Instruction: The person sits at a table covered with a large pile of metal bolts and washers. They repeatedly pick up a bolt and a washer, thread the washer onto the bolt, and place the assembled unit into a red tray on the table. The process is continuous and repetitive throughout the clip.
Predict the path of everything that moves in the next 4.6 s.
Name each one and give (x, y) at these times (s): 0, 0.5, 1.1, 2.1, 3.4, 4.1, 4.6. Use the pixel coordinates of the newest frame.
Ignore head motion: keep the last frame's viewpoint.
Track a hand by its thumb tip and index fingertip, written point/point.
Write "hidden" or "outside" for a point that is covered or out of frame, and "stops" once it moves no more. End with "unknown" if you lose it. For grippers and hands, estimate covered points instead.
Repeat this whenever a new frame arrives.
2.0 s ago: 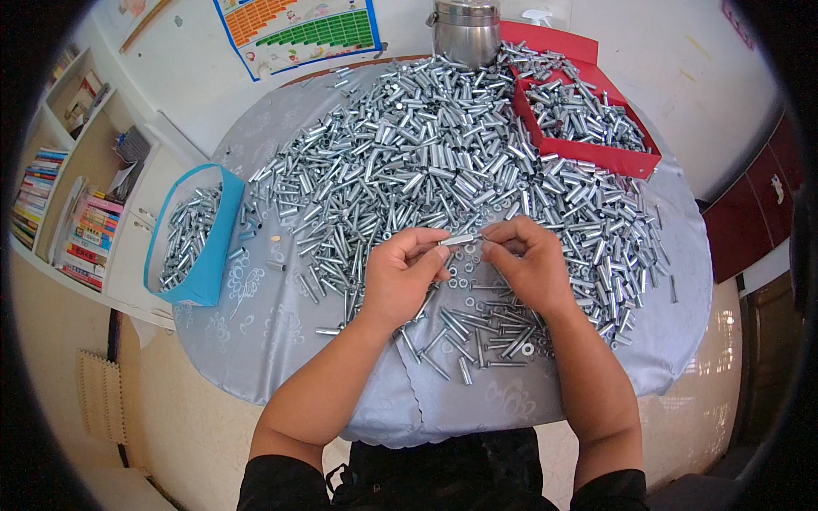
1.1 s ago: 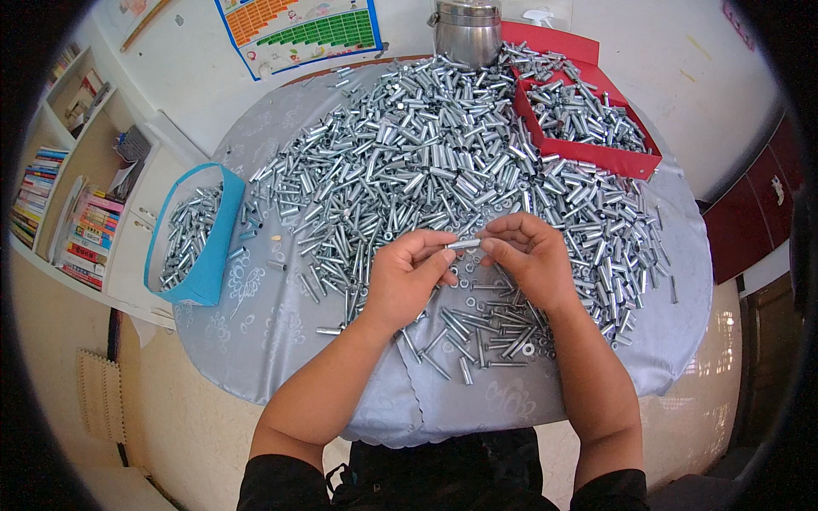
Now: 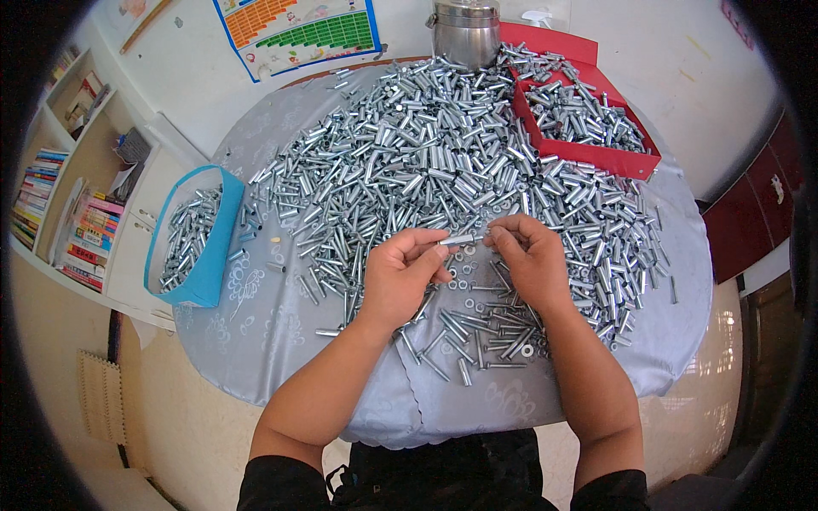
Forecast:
right hand: (497, 234)/(492, 234) (492, 236)/(487, 234) (487, 243)/(483, 235) (488, 248)/(488, 232) (486, 242)/(486, 238) (484, 248)/(488, 247) (486, 243)/(489, 250)

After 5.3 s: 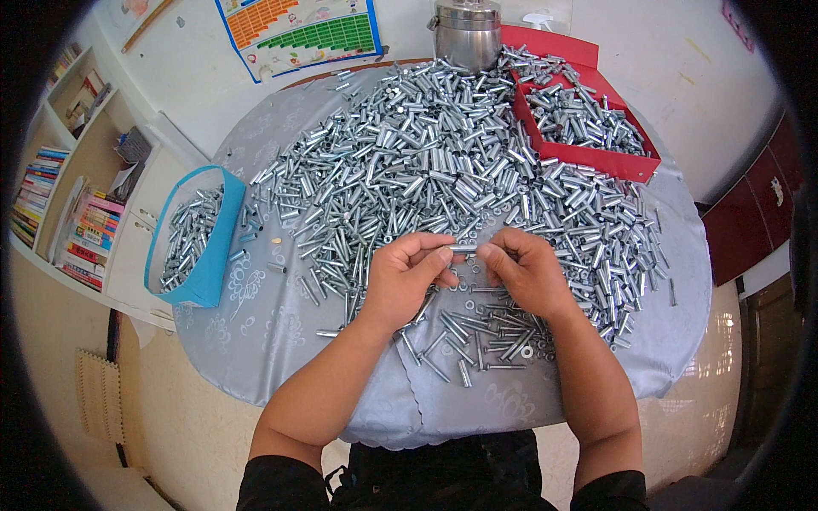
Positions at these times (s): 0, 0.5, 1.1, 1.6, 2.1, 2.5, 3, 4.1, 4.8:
silver bolt with sleeve: (463, 248) (463, 249) (468, 268) hidden hidden hidden hidden hidden hidden
silver bolt: hidden hidden hidden hidden hidden hidden (422, 227) (441, 237) (446, 244)
silver metal sleeve: hidden hidden hidden hidden hidden hidden hidden (482, 213) (477, 240)
left hand: (446, 253)/(453, 240) (450, 257)/(456, 242) (423, 237)/(429, 229) (411, 232)/(418, 223) (418, 251)/(417, 237) (406, 255)/(406, 247) (413, 231)/(417, 225) (433, 251)/(438, 238) (434, 253)/(440, 242)
right hand: (482, 253)/(487, 262) (485, 248)/(485, 253) (489, 252)/(483, 251) (554, 199)/(536, 202) (534, 210)/(521, 216) (534, 209)/(524, 216) (491, 237)/(494, 214) (497, 240)/(496, 215) (498, 249)/(493, 236)

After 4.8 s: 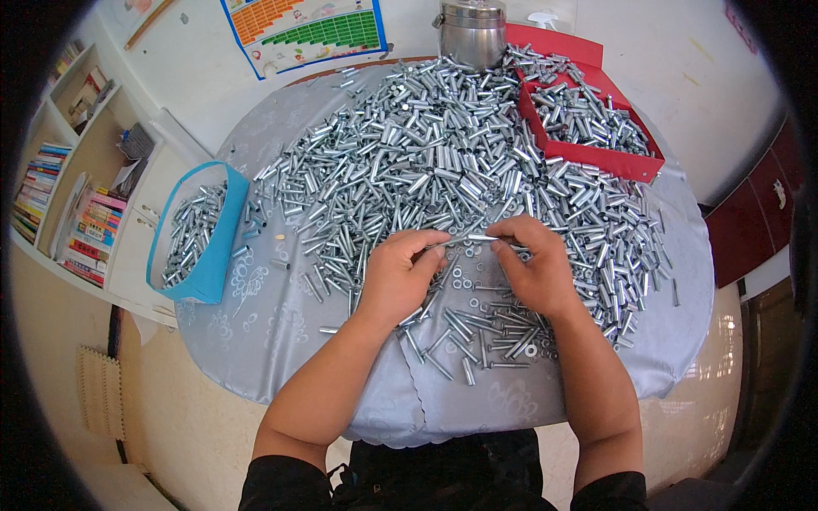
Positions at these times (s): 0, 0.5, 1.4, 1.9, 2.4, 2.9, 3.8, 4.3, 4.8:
silver metal sleeve: (482, 238) (472, 244) (474, 242) (470, 243) (466, 246) stops
right hand: (502, 247)/(498, 233) (491, 251)/(490, 238) (490, 244)/(489, 237) (486, 253)/(486, 239) (490, 247)/(492, 248) (504, 263)/(488, 251) (492, 250)/(495, 244) stops

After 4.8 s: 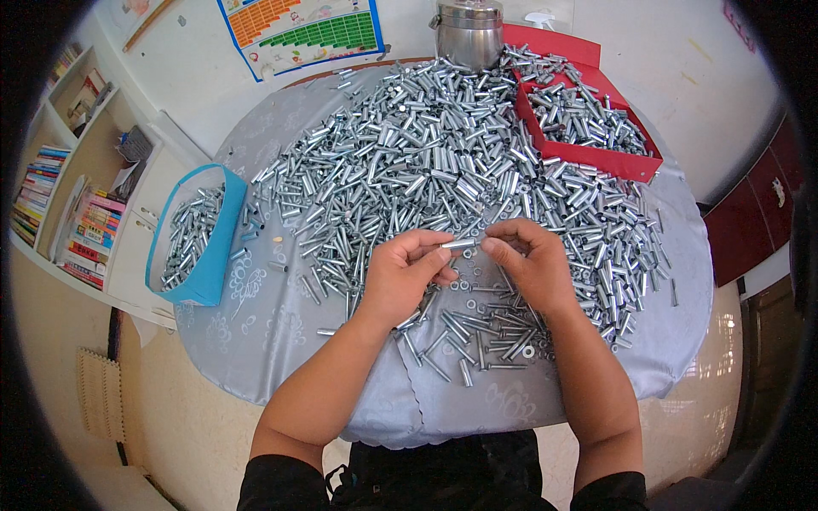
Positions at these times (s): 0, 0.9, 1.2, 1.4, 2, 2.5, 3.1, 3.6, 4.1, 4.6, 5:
right hand: (486, 251)/(489, 243) (495, 245)/(499, 239) (489, 249)/(492, 246) (489, 250)/(491, 246) (486, 249)/(485, 240) (494, 266)/(484, 254) (489, 250)/(488, 237) (486, 248)/(483, 235) (492, 237)/(492, 260) (489, 250)/(488, 251) (489, 243)/(490, 247)

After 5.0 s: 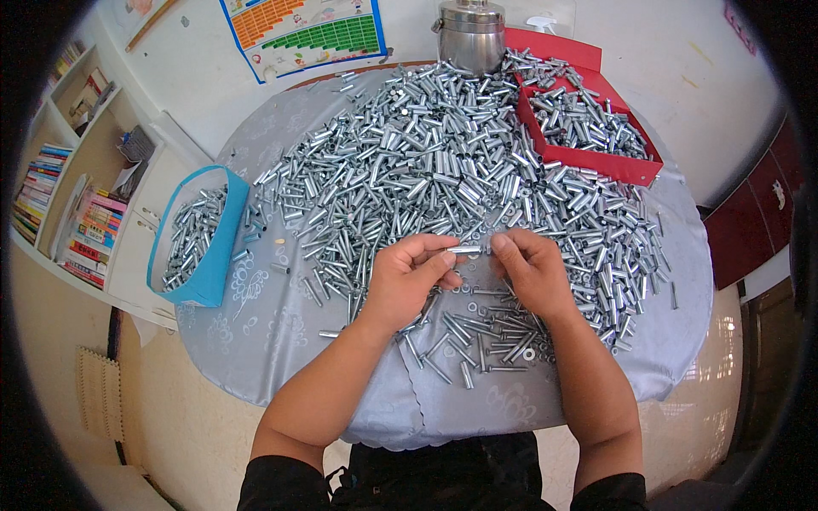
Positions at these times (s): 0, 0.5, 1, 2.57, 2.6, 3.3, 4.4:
silver bolt: (465, 249) (463, 249) (465, 249) (466, 253) (465, 253) (467, 268) hidden
silver metal sleeve: (465, 249) (463, 249) (465, 249) (466, 253) (465, 253) (467, 268) hidden
left hand: (449, 255)/(457, 242) (447, 255)/(456, 241) (448, 255)/(456, 241) (453, 262)/(460, 244) (453, 262)/(460, 244) (423, 239)/(430, 230) (416, 234)/(424, 226)
right hand: (490, 246)/(491, 251) (487, 252)/(488, 257) (484, 253)/(488, 251) (484, 254)/(488, 259) (484, 254)/(487, 260) (482, 268)/(482, 260) (528, 222)/(527, 223)

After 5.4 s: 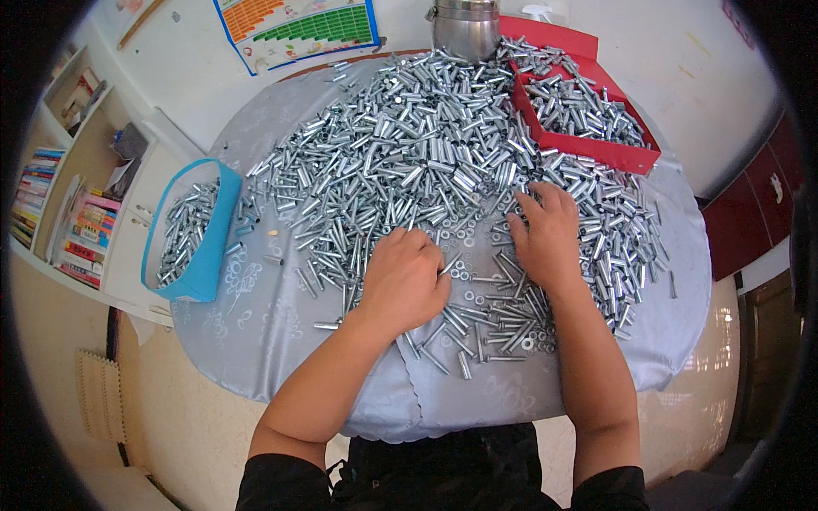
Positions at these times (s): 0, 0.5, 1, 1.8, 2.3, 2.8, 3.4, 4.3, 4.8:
silver bolt: hidden (431, 254) (436, 241) (449, 236) (454, 241) (445, 226) (448, 229) (454, 233) (461, 240)
silver metal sleeve: hidden hidden (493, 218) (473, 229) (459, 239) (443, 226) (447, 229) (452, 233) (461, 240)
left hand: (442, 276)/(435, 269) (443, 255)/(438, 249) (439, 245)/(434, 241) (437, 249)/(440, 238) (448, 253)/(452, 234) (434, 237)/(437, 221) unknown
right hand: (517, 217)/(522, 196) (511, 216)/(524, 197) (508, 223)/(513, 214) (489, 232)/(489, 221) (483, 241)/(481, 236) (494, 253)/(485, 245) (497, 259)/(485, 253) (486, 240)/(488, 233) (481, 245)/(479, 233)

